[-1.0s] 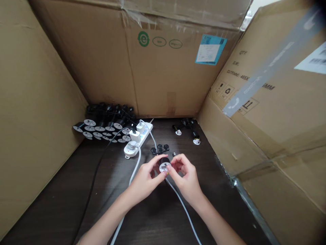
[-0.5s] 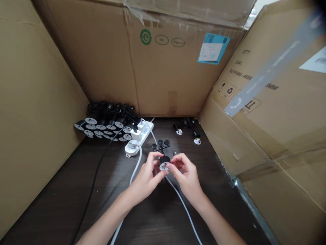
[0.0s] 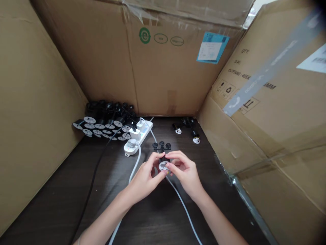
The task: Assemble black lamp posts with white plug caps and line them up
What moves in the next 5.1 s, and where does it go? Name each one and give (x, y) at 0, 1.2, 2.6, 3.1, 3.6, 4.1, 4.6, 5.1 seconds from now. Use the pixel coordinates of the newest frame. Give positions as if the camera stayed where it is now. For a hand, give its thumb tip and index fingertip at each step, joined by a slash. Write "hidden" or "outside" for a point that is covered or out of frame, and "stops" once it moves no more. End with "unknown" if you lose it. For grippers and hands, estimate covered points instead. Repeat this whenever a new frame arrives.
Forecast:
right hand: (168, 165)/(166, 159) (171, 170)/(161, 166) (171, 169)/(162, 162) (171, 167)/(164, 164) (171, 166)/(174, 164) (173, 167)/(170, 164) (175, 165)/(172, 167) (173, 166)/(173, 165)

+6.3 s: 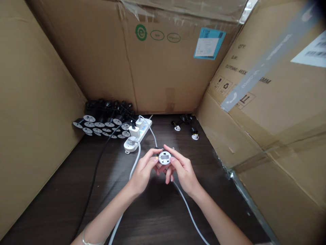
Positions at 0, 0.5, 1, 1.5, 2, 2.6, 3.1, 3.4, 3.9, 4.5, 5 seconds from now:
left hand: (159, 157)/(164, 153) (163, 163)/(165, 154) (159, 158)/(161, 156) (161, 160)/(164, 156) (165, 165)/(163, 157) (162, 163)/(163, 158) (162, 161)/(163, 156) (166, 164)/(165, 150) (165, 164)/(164, 152) (161, 160)/(163, 152) (160, 164)/(161, 151)
right hand: (170, 157)/(164, 146) (169, 157)/(162, 149) (167, 160)/(160, 149) (167, 159)/(161, 151) (168, 161)/(162, 152) (167, 161)/(164, 154) (167, 161)/(164, 153) (168, 160)/(164, 148) (167, 162)/(164, 149) (167, 162)/(165, 151) (169, 167)/(167, 150)

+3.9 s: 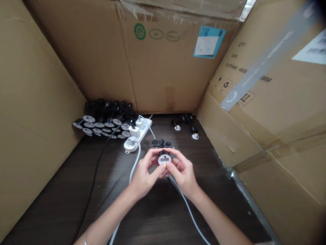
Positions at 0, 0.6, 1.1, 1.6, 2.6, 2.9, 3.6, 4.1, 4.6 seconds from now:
black three-headed lamp post with white cap: (164, 154) (163, 154) (163, 151) (161, 150) (163, 150) (163, 151) (63, 100) (101, 110) (104, 112)
left hand: (165, 164)/(164, 152) (161, 160)/(163, 152) (160, 164)/(161, 151) (162, 166)/(161, 154) (162, 168)/(163, 155) (162, 168)/(163, 154) (61, 118)/(49, 105) (103, 115)/(102, 108) (107, 117)/(92, 102)
right hand: (167, 162)/(164, 149) (167, 162)/(165, 151) (169, 167)/(166, 150) (171, 166)/(166, 152) (170, 168)/(167, 154) (168, 168)/(166, 155) (165, 179)/(167, 162) (166, 178)/(167, 159) (164, 169)/(160, 159)

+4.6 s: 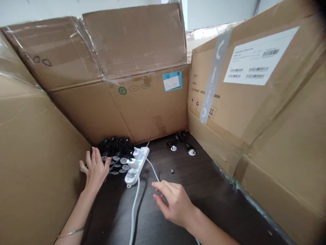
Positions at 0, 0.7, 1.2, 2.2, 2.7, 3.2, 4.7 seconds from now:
black three-headed lamp post with white cap: (188, 146) (188, 146) (189, 142) (149, 172) (152, 174) (153, 174) (155, 176)
left hand: (108, 157)/(97, 148) (98, 170)/(79, 160) (153, 187)/(155, 177) (146, 178)/(150, 166) (151, 182)/(154, 170) (156, 185)/(155, 168) (159, 188)/(159, 169)
right hand: (157, 197)/(152, 187) (192, 151)/(192, 143) (186, 147)/(188, 142) (165, 189)/(158, 182) (168, 187)/(160, 180) (169, 184)/(165, 177) (167, 182)/(162, 181)

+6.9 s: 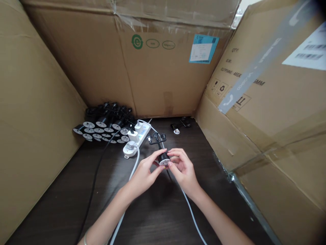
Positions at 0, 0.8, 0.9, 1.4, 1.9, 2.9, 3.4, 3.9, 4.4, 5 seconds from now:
left hand: (164, 166)/(166, 150) (164, 167)/(166, 152) (164, 167)/(166, 152) (164, 166)/(165, 151) (163, 163)/(165, 150) (162, 162)/(162, 155) (161, 163)/(161, 156) stops

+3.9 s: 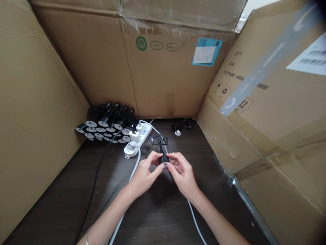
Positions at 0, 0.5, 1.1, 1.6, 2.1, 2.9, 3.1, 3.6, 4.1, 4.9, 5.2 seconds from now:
black three-headed lamp post with white cap: (163, 155) (165, 157) (165, 159) (166, 160) (166, 160) (165, 161) (165, 158) (165, 158) (164, 158) (166, 160) (167, 163)
left hand: (163, 165)/(164, 160) (165, 164)/(164, 159) (164, 163)/(162, 160) (164, 164)/(165, 159) (165, 163)/(165, 159) (166, 165)/(164, 163) (164, 164)/(164, 160) (163, 165)/(164, 156) (163, 165)/(164, 156) (165, 167)/(167, 162) (166, 170)/(167, 166)
right hand: (169, 164)/(166, 156) (169, 162)/(167, 156) (168, 165)/(167, 156) (168, 166)/(168, 156) (167, 166)/(168, 159) (170, 166)/(167, 165) (169, 168)/(167, 165) (169, 166)/(168, 163) (169, 166)/(168, 161) (172, 169)/(170, 163) (172, 169)/(170, 169)

